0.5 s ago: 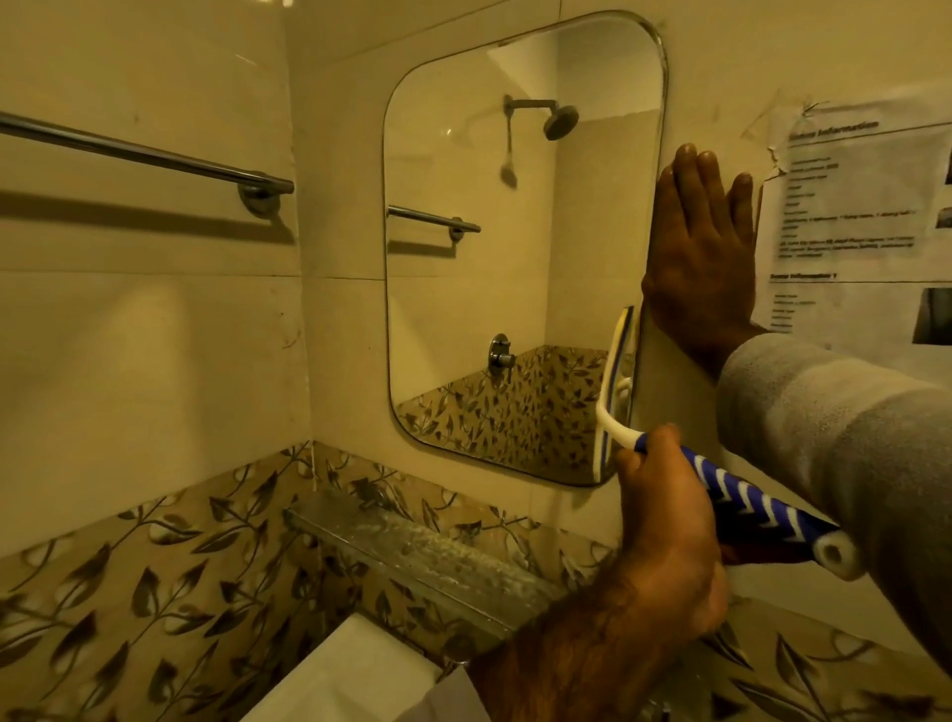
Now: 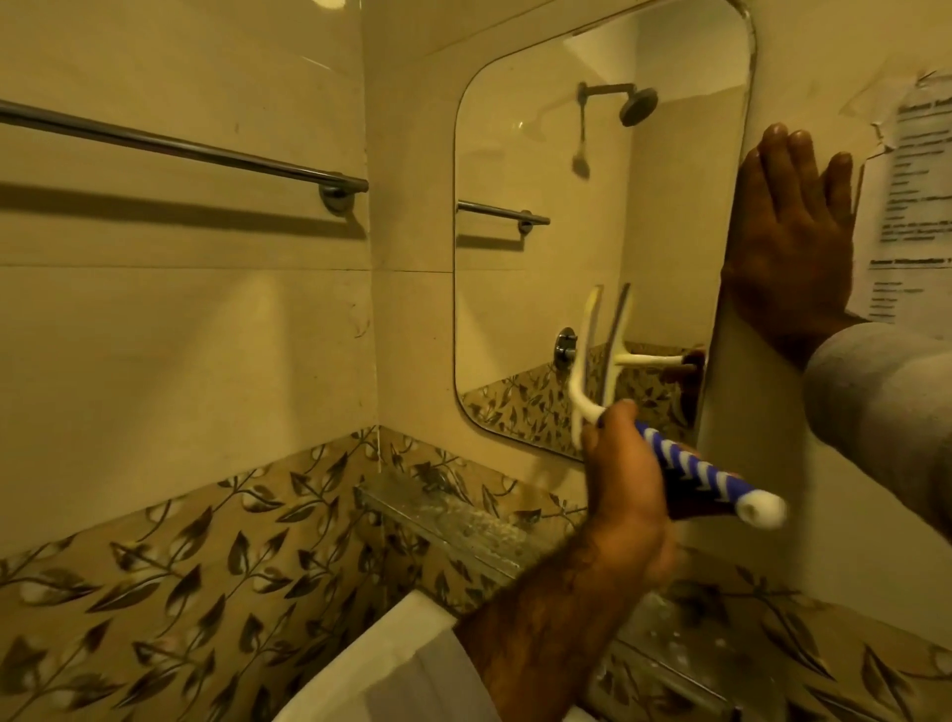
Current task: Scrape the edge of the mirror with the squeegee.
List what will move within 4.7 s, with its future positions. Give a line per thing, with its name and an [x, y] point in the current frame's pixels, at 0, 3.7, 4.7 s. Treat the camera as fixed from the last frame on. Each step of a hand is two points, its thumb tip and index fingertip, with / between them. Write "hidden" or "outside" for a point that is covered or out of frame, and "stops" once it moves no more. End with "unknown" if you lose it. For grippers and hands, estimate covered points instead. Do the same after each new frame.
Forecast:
white and blue squeegee: [598, 415] [641, 414] [472, 147]
left hand: [632, 406]/[637, 415] [692, 422]/[676, 412] [484, 152]/[472, 150]

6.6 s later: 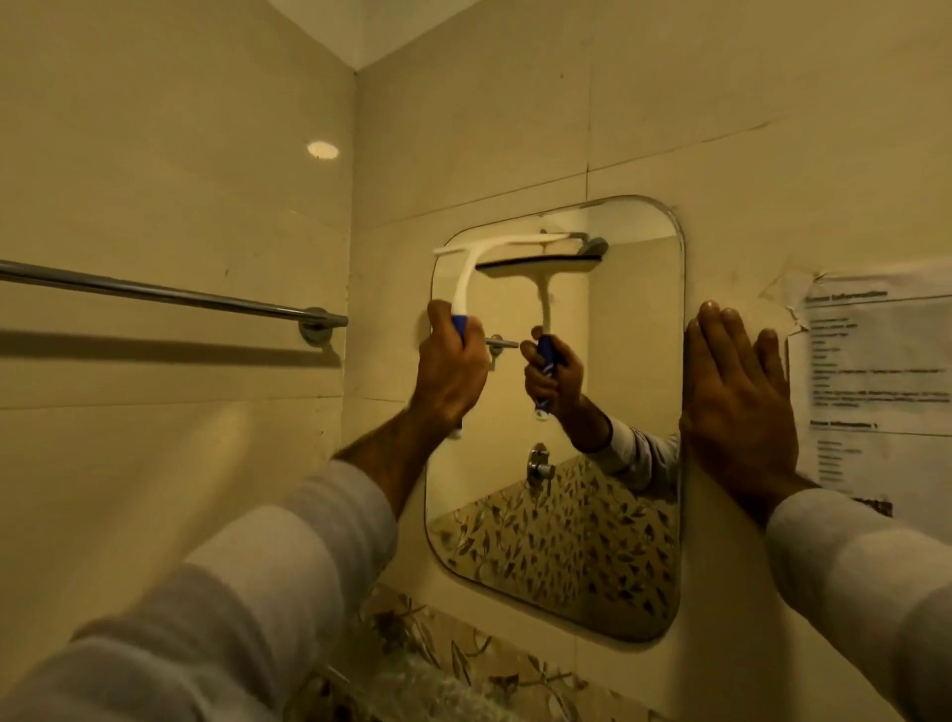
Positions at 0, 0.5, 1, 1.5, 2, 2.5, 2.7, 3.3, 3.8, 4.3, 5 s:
white and blue squeegee: [460, 310] [474, 368] [501, 341] [546, 378] [539, 296] [550, 275] [498, 275] [416, 353] [542, 407] [609, 514] [418, 519]
left hand: [475, 315]/[464, 314] [490, 372]/[479, 369] [519, 347]/[509, 346] [563, 384]/[551, 374] [542, 315]/[543, 303] [532, 293]/[550, 275] [492, 297]/[506, 280] [426, 358]/[427, 357] [562, 400]/[550, 407] [633, 513]/[617, 492] [410, 538]/[416, 521]

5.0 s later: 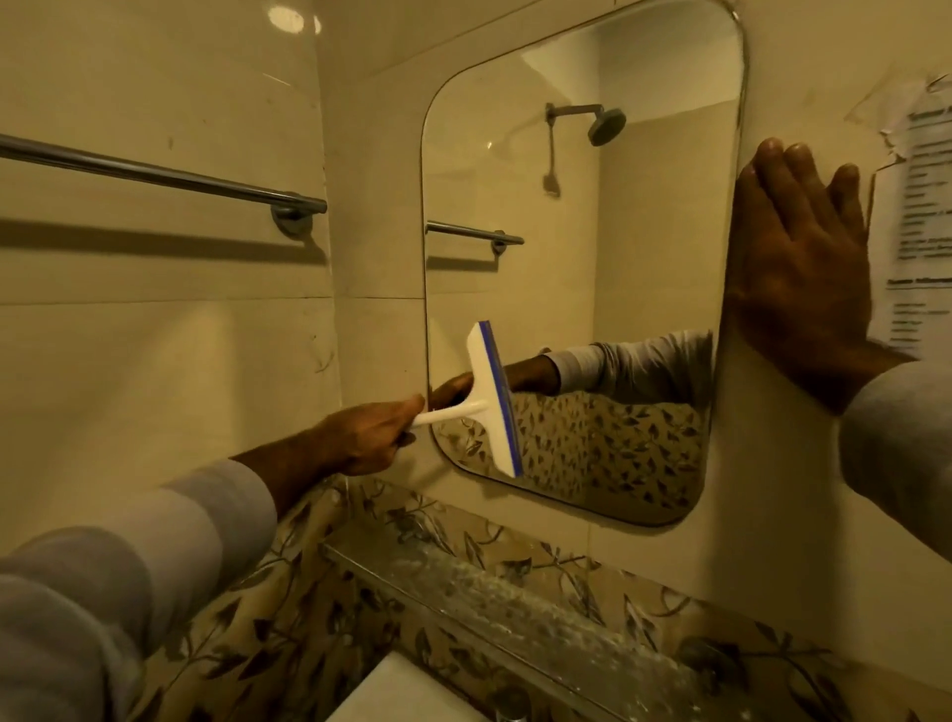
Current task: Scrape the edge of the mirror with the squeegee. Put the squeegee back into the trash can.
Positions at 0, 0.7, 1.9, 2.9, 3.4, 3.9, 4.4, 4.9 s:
white and blue squeegee: [424, 418] [478, 519] [669, 639] [681, 655] [694, 665] [667, 561] [752, 381] outside
left hand: [416, 437]/[422, 420] [503, 530]/[502, 529] [707, 647]/[662, 625] [716, 661]/[688, 645] [732, 671]/[718, 661] [702, 561]/[681, 543] [817, 376]/[780, 357] outside
right hand: [727, 252]/[758, 158] [733, 244]/[763, 155] [754, 248]/[759, 159] [752, 243]/[758, 162] [743, 246]/[758, 162] [776, 245]/[763, 160] [938, 280]/[922, 223] outside

